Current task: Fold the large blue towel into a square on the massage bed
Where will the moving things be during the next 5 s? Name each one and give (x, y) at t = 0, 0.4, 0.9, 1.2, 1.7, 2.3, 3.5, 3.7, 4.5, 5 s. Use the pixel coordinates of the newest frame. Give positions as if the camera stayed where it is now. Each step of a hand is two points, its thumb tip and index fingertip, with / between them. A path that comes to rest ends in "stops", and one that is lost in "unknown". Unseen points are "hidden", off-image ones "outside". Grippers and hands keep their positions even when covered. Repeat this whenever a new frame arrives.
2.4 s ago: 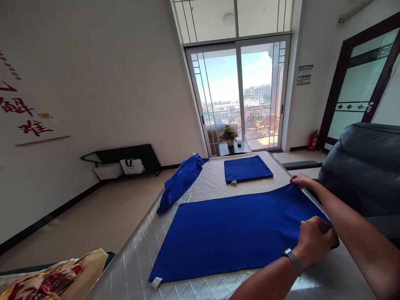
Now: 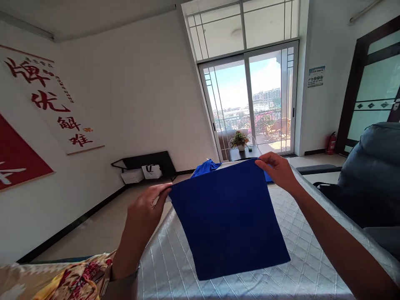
large blue towel: (230, 218) (230, 205) (266, 204) (260, 221) (247, 230) (245, 222) (237, 188) (241, 215) (244, 229) (246, 229)
left hand: (171, 190)/(171, 185) (175, 190)/(175, 187) (221, 202)/(220, 192) (221, 222)/(224, 219) (211, 257)/(214, 259) (208, 250)/(210, 247) (198, 194)/(199, 193) (211, 234)/(211, 238) (205, 263)/(209, 265) (204, 265)/(210, 261)
right hand: (256, 162)/(257, 162) (266, 165)/(269, 166) (291, 143)/(294, 141) (240, 177)/(238, 174) (282, 251)/(281, 253) (298, 256)/(290, 250) (280, 189)/(277, 186) (282, 233)/(279, 234) (294, 260)/(288, 259) (273, 249)/(273, 232)

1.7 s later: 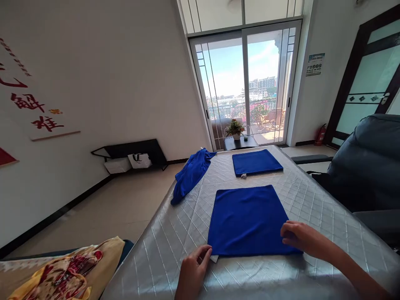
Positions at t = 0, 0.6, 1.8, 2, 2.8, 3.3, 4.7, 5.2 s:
large blue towel: (249, 220) (247, 213) (240, 178) (242, 206) (244, 220) stops
left hand: (211, 249)/(214, 250) (209, 243)/(210, 239) (196, 186)/(196, 184) (210, 226)/(210, 229) (204, 254)/(208, 255) (203, 256)/(209, 252) (221, 239)/(211, 223) (243, 218)/(234, 206)
right hand: (283, 239)/(282, 241) (301, 244)/(292, 238) (288, 179)/(283, 176) (285, 223)/(280, 223) (294, 247)/(287, 245) (273, 237)/(272, 221) (263, 216)/(264, 203) (262, 207)/(264, 196)

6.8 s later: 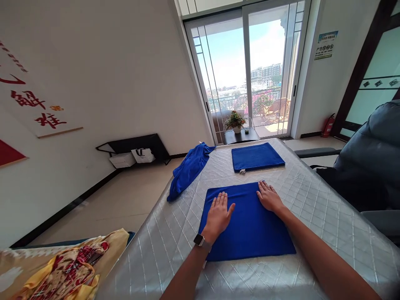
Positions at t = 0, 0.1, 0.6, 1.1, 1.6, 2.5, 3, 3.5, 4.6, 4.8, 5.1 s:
left hand: (234, 205)/(227, 194) (255, 202)/(250, 190) (225, 195)/(220, 187) (217, 196)/(211, 188) (217, 196)/(211, 188) (225, 192)/(220, 186) (221, 193)/(216, 187) (221, 193)/(215, 186) (259, 193)/(254, 184) (259, 192)/(254, 185) (226, 196)/(221, 188)

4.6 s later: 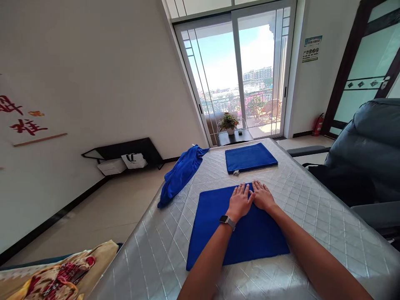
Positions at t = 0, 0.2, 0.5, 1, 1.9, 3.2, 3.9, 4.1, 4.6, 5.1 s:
left hand: (253, 194)/(248, 185) (253, 193)/(248, 186) (219, 199)/(214, 191) (213, 201)/(207, 193) (215, 199)/(209, 192) (205, 217)/(198, 207) (244, 240)/(245, 217) (262, 225)/(256, 207) (208, 233)/(201, 217) (208, 233)/(200, 218)
right hand: (251, 191)/(252, 182) (251, 191)/(252, 182) (250, 190)/(253, 182) (249, 191)/(252, 182) (252, 200)/(256, 189) (254, 201)/(255, 190) (256, 219)/(259, 204) (258, 220)/(259, 205) (257, 219)/(259, 204) (260, 233)/(262, 214)

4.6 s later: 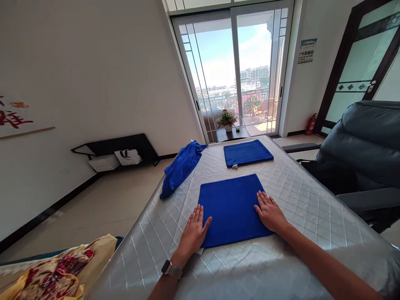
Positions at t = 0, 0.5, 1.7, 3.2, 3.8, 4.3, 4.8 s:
left hand: (209, 219)/(203, 206) (210, 219)/(201, 206) (205, 236)/(198, 219) (213, 232)/(203, 216) (211, 236)/(205, 220) (199, 239)/(197, 227) (196, 241)/(199, 230)
right hand: (254, 206)/(256, 194) (257, 217)/(259, 202) (260, 223)/(260, 207) (259, 228)/(261, 211) stops

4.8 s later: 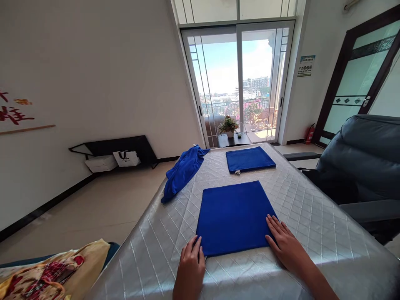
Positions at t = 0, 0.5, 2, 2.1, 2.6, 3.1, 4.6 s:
left hand: (201, 247)/(203, 237) (197, 249)/(201, 238) (214, 205)/(207, 197) (212, 206)/(205, 198) (212, 206)/(207, 198) (214, 207)/(208, 199) (215, 195)/(207, 189)
right hand: (264, 236)/(265, 219) (262, 220)/(260, 205) unknown

